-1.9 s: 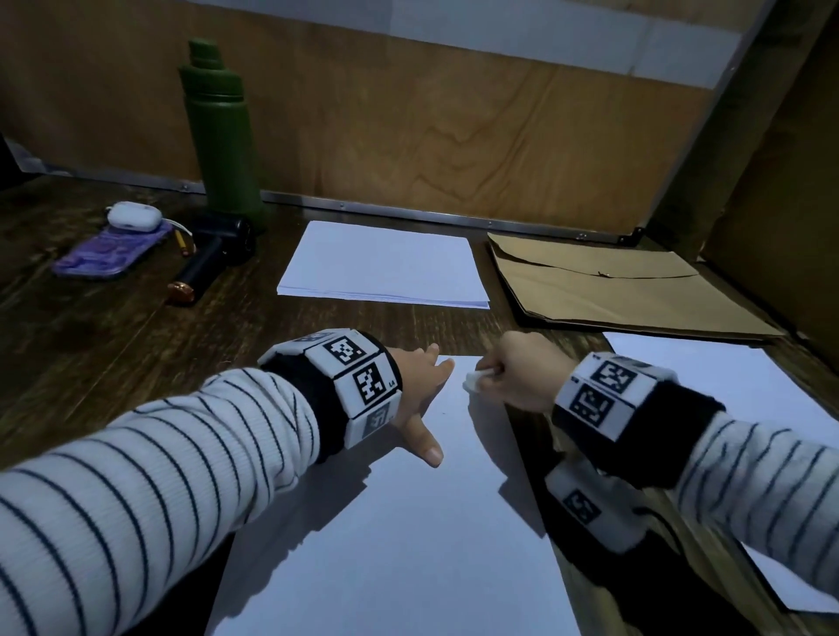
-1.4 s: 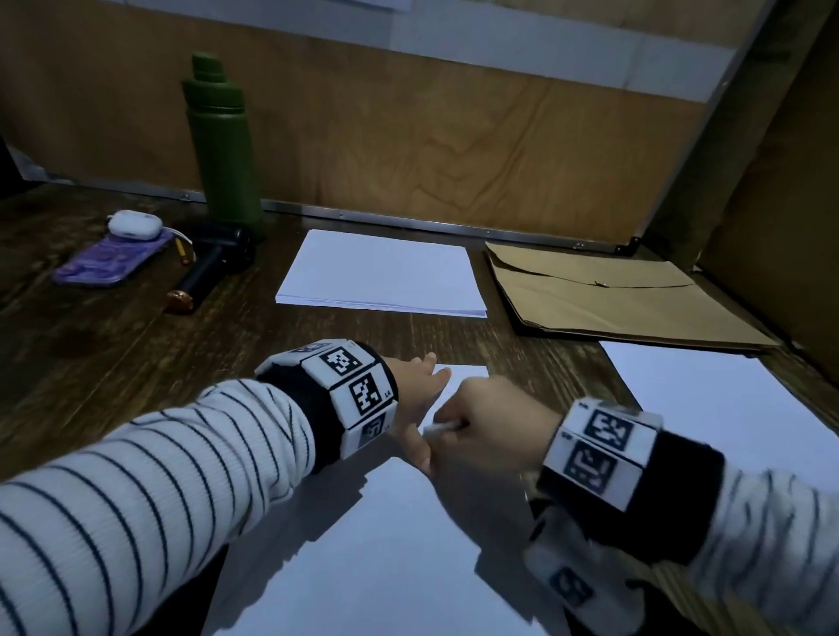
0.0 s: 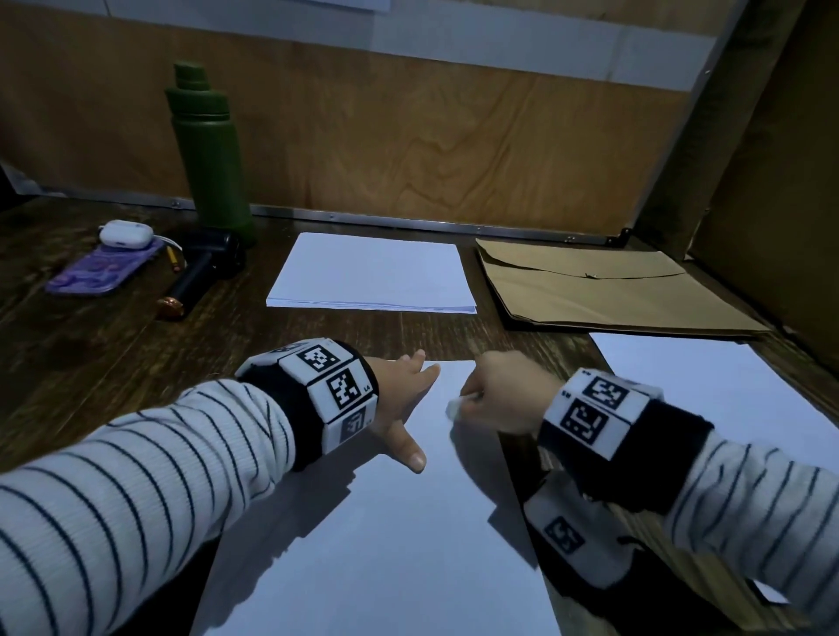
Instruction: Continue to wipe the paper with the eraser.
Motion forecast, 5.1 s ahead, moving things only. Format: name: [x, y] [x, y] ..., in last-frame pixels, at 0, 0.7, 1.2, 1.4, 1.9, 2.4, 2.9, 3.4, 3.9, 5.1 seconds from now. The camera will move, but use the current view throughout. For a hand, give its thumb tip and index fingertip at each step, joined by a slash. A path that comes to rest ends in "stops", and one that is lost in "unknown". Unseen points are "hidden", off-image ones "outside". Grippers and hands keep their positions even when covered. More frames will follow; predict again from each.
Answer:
small white eraser: [456, 408] [462, 369] [458, 375] [494, 412] [468, 381] [464, 385] [455, 378] [459, 399] [467, 433] [470, 401]
left hand: [422, 465]/[437, 361] [459, 452]/[429, 387] [461, 451]/[445, 365] [461, 451]/[447, 362] [463, 450]/[451, 357] [461, 450]/[452, 359] [438, 455]/[436, 372] [456, 454]/[440, 361] stops
right hand: [459, 404]/[492, 405] [466, 362]/[452, 355] [458, 370]/[442, 368] [488, 412]/[486, 417] [472, 377]/[469, 387] [473, 376]/[452, 384] [454, 378]/[465, 387] [452, 400]/[468, 404] [460, 440]/[466, 443] [461, 404]/[461, 405]

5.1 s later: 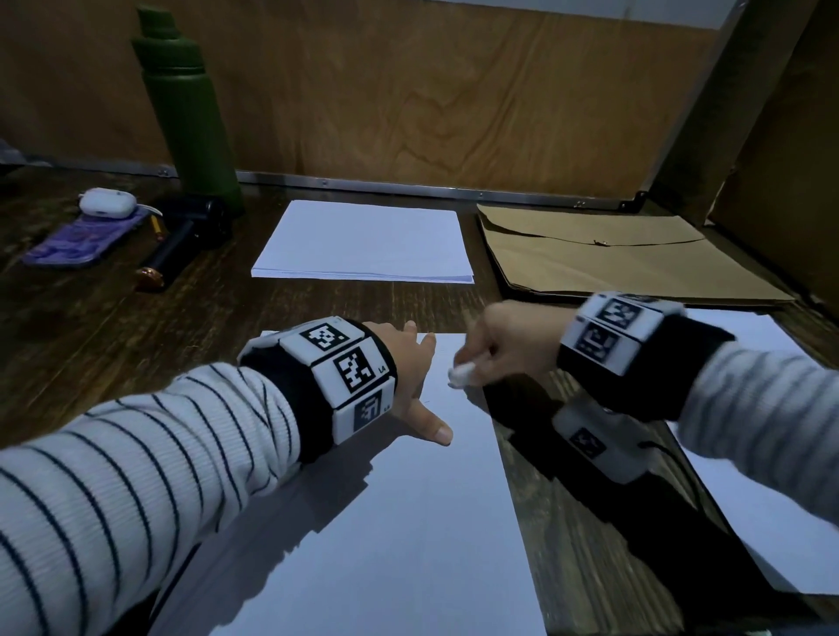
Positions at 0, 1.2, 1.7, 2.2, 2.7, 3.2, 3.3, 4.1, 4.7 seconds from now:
small white eraser: [461, 375] [460, 366] [481, 356] [440, 395] [439, 353] [446, 364] [466, 413] [500, 340] [464, 297]
left hand: [448, 434]/[435, 328] [450, 434]/[431, 326] [405, 428]/[427, 333] [408, 436]/[425, 330] [409, 437]/[424, 332] [408, 437]/[425, 329] [410, 432]/[426, 324] [340, 434]/[365, 340] [343, 439]/[380, 335]
right hand: [451, 378]/[452, 379] [449, 368]/[458, 369] [488, 357]/[472, 354] [433, 389]/[427, 386] [426, 354]/[432, 351] [435, 366]/[435, 369] [454, 424]/[475, 443] [493, 328]/[463, 345] [464, 286]/[450, 309]

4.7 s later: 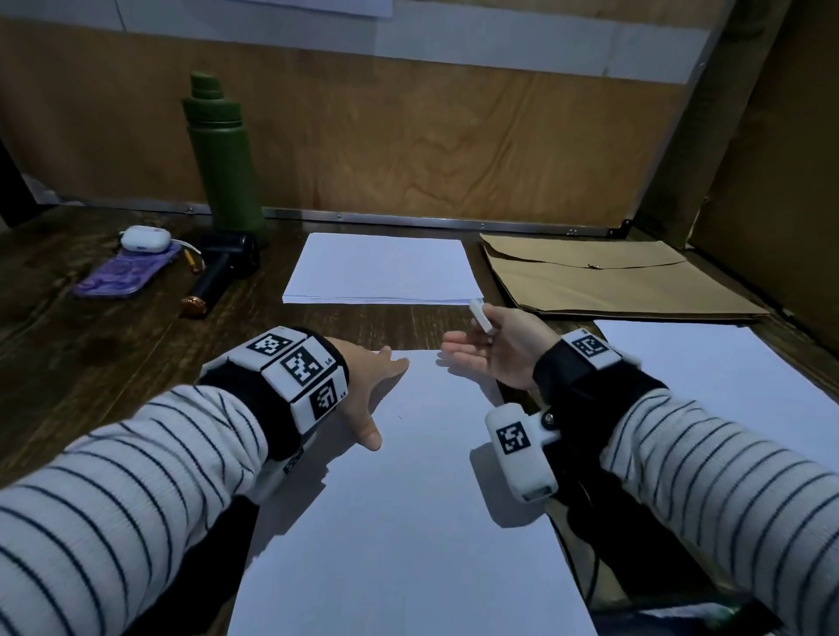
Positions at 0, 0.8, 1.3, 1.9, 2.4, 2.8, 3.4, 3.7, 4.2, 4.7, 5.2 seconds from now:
small white eraser: [481, 316] [490, 305] [466, 372] [432, 416] [417, 388] [370, 350] [355, 362] [368, 370] [368, 374] [351, 403] [381, 359]
left hand: [380, 445]/[405, 353] [375, 447]/[404, 354] [377, 445]/[404, 353] [382, 439]/[400, 350] [364, 446]/[376, 360] [340, 436]/[349, 372] [332, 443]/[348, 366] [330, 447]/[347, 364] [334, 452]/[354, 358] [340, 456]/[368, 360] [368, 450]/[350, 372]
right hand: [480, 307]/[470, 327] [481, 301]/[475, 319] [456, 368]/[452, 398] [422, 396]/[417, 449] [415, 388]/[430, 397] [373, 352]/[389, 360] [354, 361]/[378, 368] [362, 366]/[373, 383] [369, 376]/[388, 393] [345, 411]/[361, 414] [376, 364]/[393, 366]

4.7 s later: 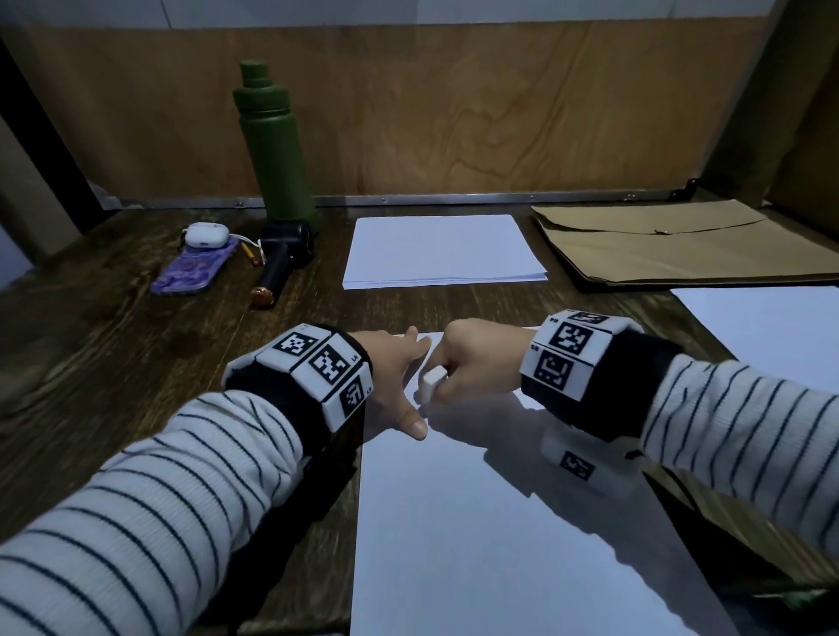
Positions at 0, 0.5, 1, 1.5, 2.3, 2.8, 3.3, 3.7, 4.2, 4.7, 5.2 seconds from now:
small white eraser: [430, 384] [454, 340] [444, 350] [450, 361] [450, 360] [454, 347] [448, 408] [468, 405] [480, 356] [494, 399] [485, 393]
left hand: [423, 438]/[438, 342] [453, 431]/[420, 355] [444, 434]/[431, 336] [441, 436]/[431, 339] [431, 432]/[439, 334] [428, 432]/[434, 332] [428, 433]/[436, 333] [434, 435]/[435, 338] [460, 431]/[445, 338] [456, 433]/[445, 335] [458, 431]/[453, 335]
right hand: [426, 392]/[440, 395] [449, 345]/[467, 346] [433, 357]/[461, 365] [444, 369]/[449, 370] [440, 370]/[463, 374] [448, 351]/[464, 354] [437, 418]/[458, 419] [465, 406]/[479, 416] [473, 360]/[499, 376] [482, 395]/[525, 406] [470, 399]/[485, 404]

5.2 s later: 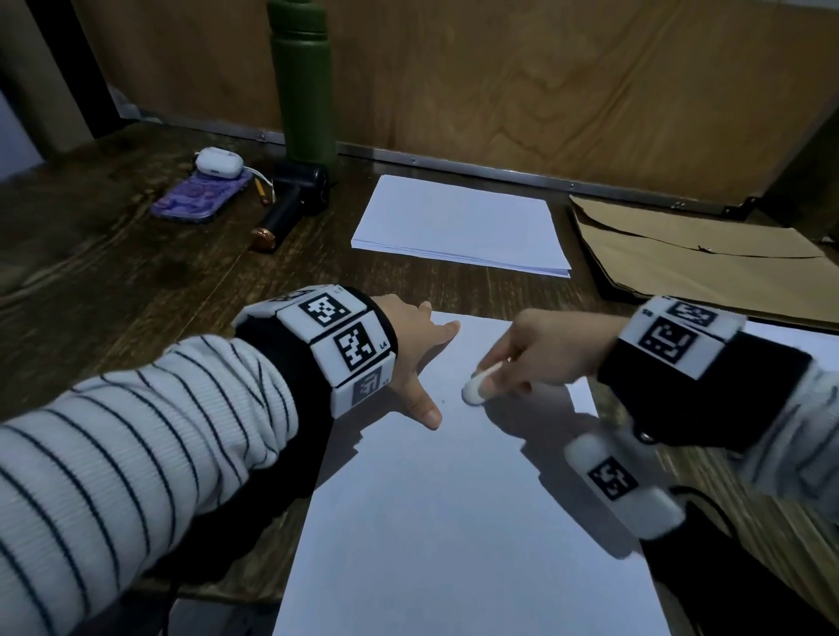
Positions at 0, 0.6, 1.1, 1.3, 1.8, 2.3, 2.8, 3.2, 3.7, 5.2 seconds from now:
small white eraser: [477, 387] [465, 340] [505, 395] [458, 337] [447, 331] [461, 370] [467, 357] [468, 361] [458, 339] [413, 380]
left hand: [441, 420]/[457, 318] [437, 427]/[427, 328] [435, 424]/[443, 312] [435, 396]/[441, 313] [431, 405]/[438, 313] [432, 408]/[438, 314] [432, 406]/[437, 310] [433, 407]/[436, 312] [407, 394]/[434, 306] [402, 400]/[425, 310]
right hand: [459, 391]/[475, 398] [456, 340]/[462, 348] [519, 390]/[489, 390] [463, 333]/[447, 335] [448, 330]/[438, 329] [449, 372]/[452, 381] [448, 363]/[450, 361] [451, 364]/[460, 369] [455, 345]/[456, 351] [413, 380]/[448, 391]

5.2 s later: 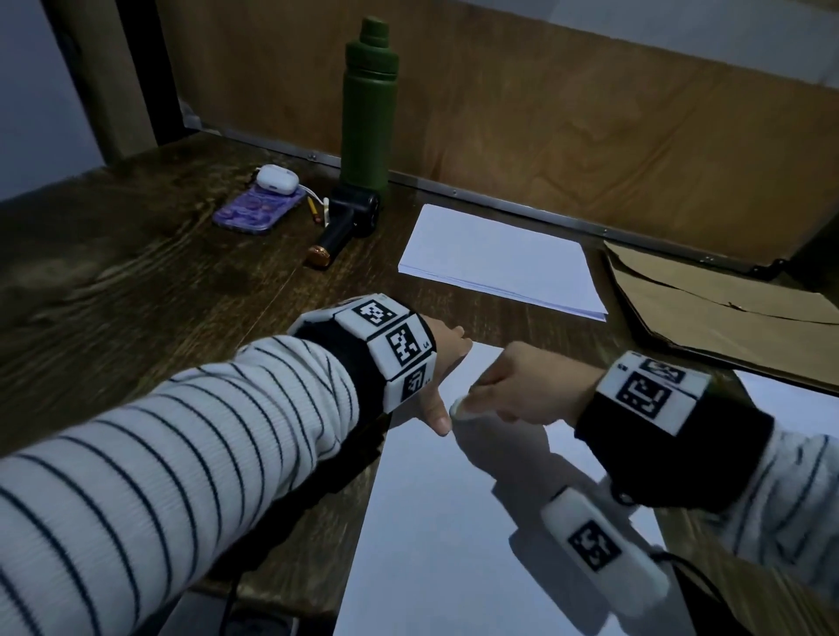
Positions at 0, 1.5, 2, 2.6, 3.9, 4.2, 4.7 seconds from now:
small white eraser: [461, 409] [462, 404] [482, 368] [473, 418] [609, 390] [607, 390] [614, 395]
left hand: [446, 427]/[469, 340] [443, 433]/[466, 345] [443, 439]/[463, 346] [445, 433]/[472, 337] [492, 503]/[480, 401] [506, 482]/[507, 414] [593, 450]/[560, 398]
right hand: [461, 409]/[495, 423] [462, 397]/[500, 408] [477, 368]/[506, 376] [469, 415]/[522, 419] [598, 370]/[581, 408] [597, 373]/[573, 408] [610, 383]/[589, 406]

